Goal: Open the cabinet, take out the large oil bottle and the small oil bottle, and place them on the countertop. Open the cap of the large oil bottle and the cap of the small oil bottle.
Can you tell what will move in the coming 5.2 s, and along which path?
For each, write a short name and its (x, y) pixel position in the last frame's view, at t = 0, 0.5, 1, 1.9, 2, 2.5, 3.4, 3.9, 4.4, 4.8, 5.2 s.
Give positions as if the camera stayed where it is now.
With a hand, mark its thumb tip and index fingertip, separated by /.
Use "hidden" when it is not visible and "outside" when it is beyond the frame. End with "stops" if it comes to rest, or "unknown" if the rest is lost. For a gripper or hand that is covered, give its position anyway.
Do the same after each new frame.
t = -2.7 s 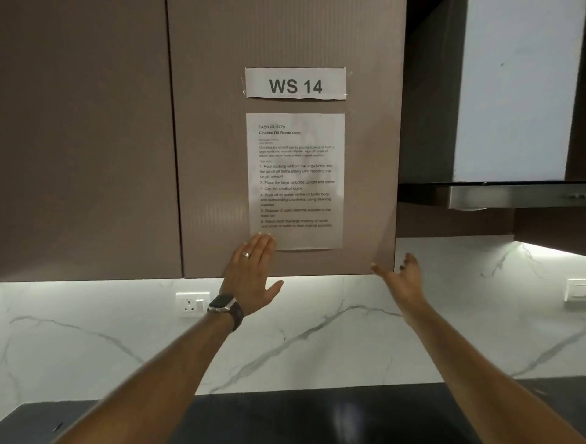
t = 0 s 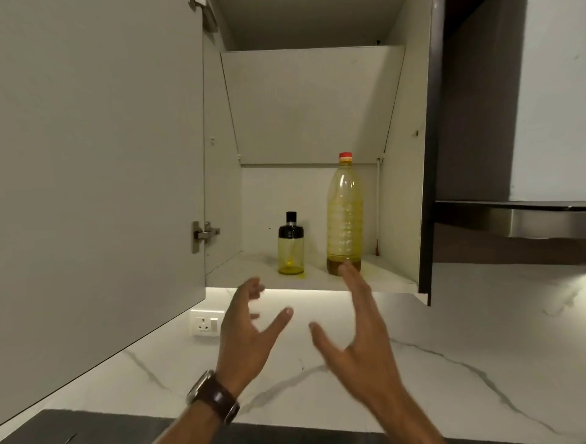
large plastic oil bottle: (344, 220) (344, 220) (344, 219) (369, 414) outside outside outside outside outside outside outside
small glass oil bottle: (291, 251) (291, 251) (290, 252) (273, 439) outside outside outside outside stops
red bottle cap: (345, 157) (345, 157) (345, 157) (377, 331) (366, 388) outside outside outside stops
black dispenser cap: (291, 227) (291, 227) (291, 227) (270, 407) outside outside outside outside stops
left hand: (293, 308)/(262, 279) (314, 245)/(289, 240) (309, 246)/(289, 246) outside/(279, 422) outside outside outside outside outside outside outside
right hand: (300, 329)/(333, 268) (331, 241)/(368, 227) (329, 245)/(347, 239) outside outside outside outside outside outside outside outside

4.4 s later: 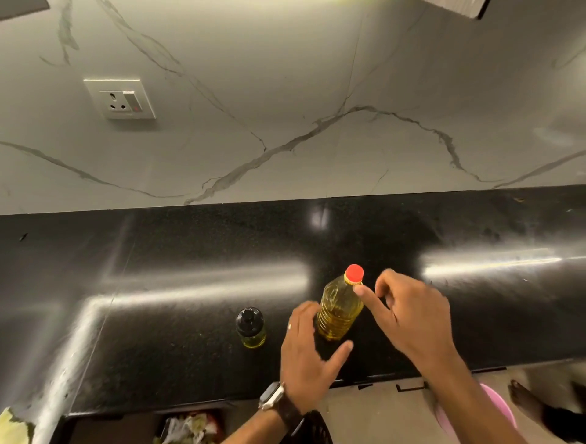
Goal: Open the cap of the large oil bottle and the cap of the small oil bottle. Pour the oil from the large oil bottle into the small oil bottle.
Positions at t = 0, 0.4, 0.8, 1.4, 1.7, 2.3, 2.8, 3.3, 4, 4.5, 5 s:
large plastic oil bottle: (340, 307) (347, 295) (347, 295) (347, 296) (346, 295) (343, 305) stops
red bottle cap: (354, 273) (356, 272) (355, 273) (356, 273) (389, 258) (425, 323) stops
black dispenser cap: (250, 320) (250, 320) (250, 320) (250, 320) (250, 320) (250, 320) (250, 320) (247, 319) (317, 361) (398, 334) (390, 334)
left hand: (352, 344)/(325, 307) (374, 296)/(351, 272) (372, 294)/(354, 270) (372, 294)/(352, 270) (369, 296)/(349, 271) (371, 300)/(338, 265) (277, 401)/(264, 388) (261, 337)/(238, 313) (267, 335)/(245, 312) stops
right hand: (359, 284)/(379, 298) (332, 264)/(369, 277) (345, 277)/(346, 262) (341, 281)/(346, 264) (387, 273)/(386, 251) (419, 334)/(427, 323) (365, 376)/(387, 390) (235, 322)/(247, 297) (307, 362)/(316, 348) (390, 333)/(400, 331) (355, 340)/(378, 308)

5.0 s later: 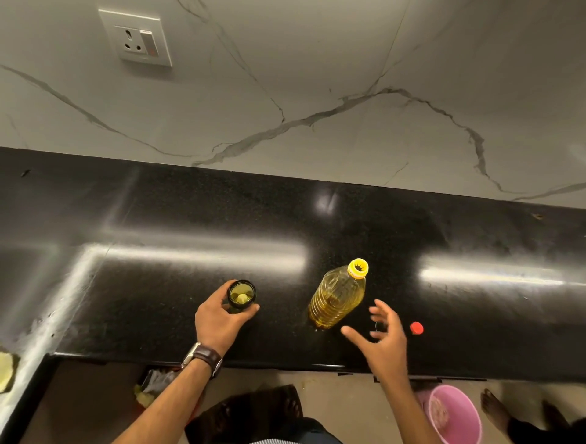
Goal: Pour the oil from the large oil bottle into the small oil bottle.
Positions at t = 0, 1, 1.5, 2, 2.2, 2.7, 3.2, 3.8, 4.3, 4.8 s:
large plastic oil bottle: (337, 296) (318, 289) (318, 292) (319, 288) (319, 287) (322, 286) (323, 285) (323, 281) (323, 279) (324, 276)
right hand: (345, 331)/(373, 303) (314, 315)/(324, 271) (312, 317)/(310, 270) (315, 316)/(310, 268) (316, 313)/(311, 267) (318, 310)/(312, 265) (320, 307)/(313, 265) (321, 303)/(312, 261) (321, 298)/(311, 259) (319, 294)/(310, 257)

